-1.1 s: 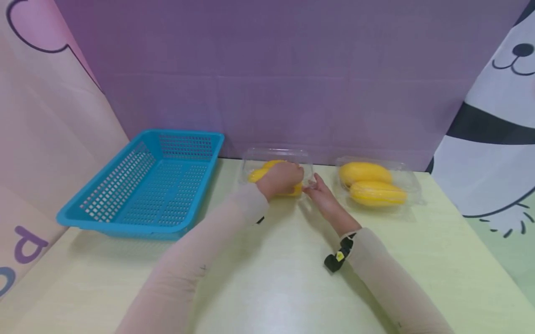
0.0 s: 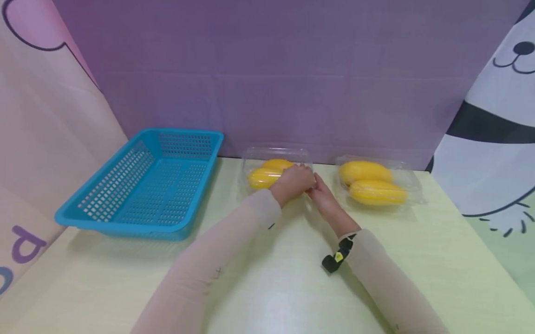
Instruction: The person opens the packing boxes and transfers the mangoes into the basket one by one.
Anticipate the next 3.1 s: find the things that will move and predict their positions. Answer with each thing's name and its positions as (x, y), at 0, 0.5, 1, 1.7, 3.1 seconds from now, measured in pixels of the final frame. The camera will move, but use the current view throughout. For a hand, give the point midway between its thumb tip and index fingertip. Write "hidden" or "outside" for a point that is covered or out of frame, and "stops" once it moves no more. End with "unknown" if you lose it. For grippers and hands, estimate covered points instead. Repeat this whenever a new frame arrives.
left hand: (307, 180) (308, 182) (304, 178) (296, 173) (289, 133)

